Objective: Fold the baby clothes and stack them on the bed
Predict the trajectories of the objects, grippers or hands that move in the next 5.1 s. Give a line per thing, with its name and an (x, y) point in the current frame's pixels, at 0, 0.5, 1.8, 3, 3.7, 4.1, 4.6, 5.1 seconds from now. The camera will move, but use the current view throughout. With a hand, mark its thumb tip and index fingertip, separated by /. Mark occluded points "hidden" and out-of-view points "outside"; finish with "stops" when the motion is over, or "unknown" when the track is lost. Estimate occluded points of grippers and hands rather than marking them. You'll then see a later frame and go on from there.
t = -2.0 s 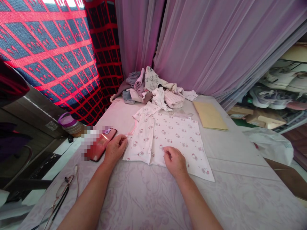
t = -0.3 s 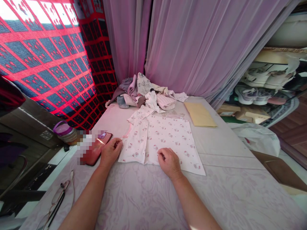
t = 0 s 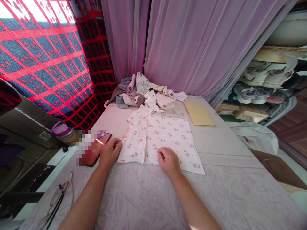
left hand: (121, 143)/(120, 143) (121, 143)/(120, 143) (122, 141)/(121, 144) (126, 152)/(121, 157) (124, 159)/(117, 163) (122, 165)/(124, 151) (122, 162)/(122, 164) (138, 164)/(144, 157)
right hand: (162, 154)/(158, 154) (163, 154)/(158, 154) (184, 151)/(181, 149) (158, 155)/(156, 158) (147, 158)/(147, 160) (146, 162)/(144, 163) (146, 164)/(144, 167) (149, 158)/(145, 160)

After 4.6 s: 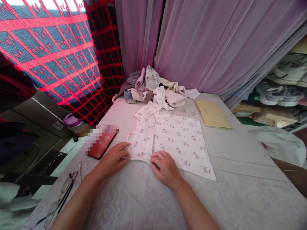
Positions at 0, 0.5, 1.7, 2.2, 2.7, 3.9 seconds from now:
left hand: (128, 158)/(128, 159) (144, 161)/(150, 154) (144, 169)/(151, 157) (141, 164)/(148, 153) (138, 158)/(143, 155) (136, 157)/(134, 158)
right hand: (152, 162)/(150, 165) (156, 156)/(152, 158) (155, 120)/(156, 116) (156, 136)/(155, 133) (151, 160)/(148, 159) (151, 163)/(149, 164)

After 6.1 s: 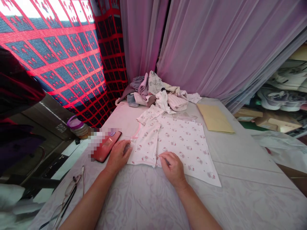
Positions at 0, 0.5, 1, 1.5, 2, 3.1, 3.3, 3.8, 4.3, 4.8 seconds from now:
white patterned baby shirt: (173, 140) (172, 141) (172, 141) (172, 141) (172, 141) (172, 141) (172, 141) (168, 140) (167, 128) (172, 134)
left hand: (131, 148)/(131, 144) (132, 144)/(134, 140) (133, 141)/(132, 135) (131, 140)/(131, 135) (136, 144)/(137, 138) (137, 145)/(136, 144) (137, 145)/(135, 145) (136, 145)/(134, 147) (142, 115)/(141, 115) (140, 134)/(137, 132)
right hand: (162, 157)/(158, 159) (161, 158)/(158, 160) (161, 159)/(158, 161) (161, 158)/(158, 160) (162, 158)/(159, 161) (173, 149)/(170, 144) (161, 137)/(160, 132) (158, 124)/(156, 123) (160, 101)/(158, 96) (203, 140)/(200, 139)

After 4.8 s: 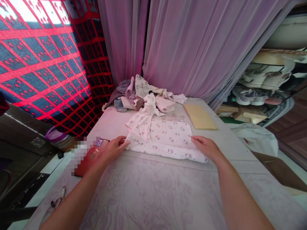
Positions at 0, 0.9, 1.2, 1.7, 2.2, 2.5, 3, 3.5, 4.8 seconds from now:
left hand: (129, 140)/(126, 139) (131, 137)/(129, 138) (131, 137)/(128, 132) (132, 138)/(128, 130) (159, 159)/(156, 146) (158, 159)/(156, 146) (155, 158)/(152, 145) (139, 158)/(133, 146) (139, 157)/(133, 146)
right hand: (191, 140)/(189, 139) (197, 145)/(199, 138) (195, 148)/(197, 140) (197, 148)/(198, 141) (173, 160)/(170, 148) (183, 159)/(182, 148) (192, 155)/(191, 149) (196, 164)/(198, 155) (195, 164)/(197, 155)

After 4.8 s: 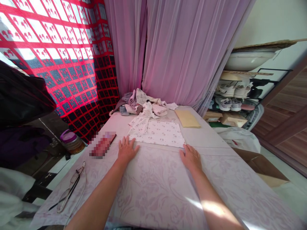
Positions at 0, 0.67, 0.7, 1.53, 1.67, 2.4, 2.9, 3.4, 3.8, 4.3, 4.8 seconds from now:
left hand: (139, 145)/(134, 139) (132, 138)/(130, 136) (131, 137)/(130, 135) (127, 136)/(130, 136) (127, 137)/(130, 136) (127, 136)/(128, 133) (127, 136)/(128, 133) (128, 136)/(129, 134) (130, 136)/(132, 133) (145, 146)/(146, 138) (145, 146)/(146, 138)
right hand: (182, 150)/(184, 145) (182, 152)/(183, 146) (182, 152)/(183, 146) (147, 114)/(145, 111) (146, 113)/(144, 109) (155, 104)/(155, 104) (159, 106)/(159, 105) unknown

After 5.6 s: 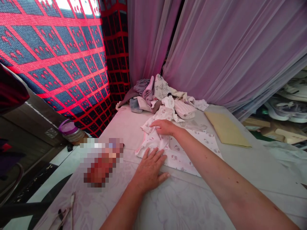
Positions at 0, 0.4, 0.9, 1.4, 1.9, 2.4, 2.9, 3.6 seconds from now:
left hand: (170, 176)/(168, 157) (170, 177)/(168, 156) (165, 164)/(158, 148) stops
right hand: (158, 129)/(151, 128) (153, 128)/(151, 129) (167, 144)/(168, 141) (166, 148)/(163, 142) (166, 149)/(164, 142) (157, 130)/(153, 125) (153, 128)/(152, 124) (161, 134)/(159, 131)

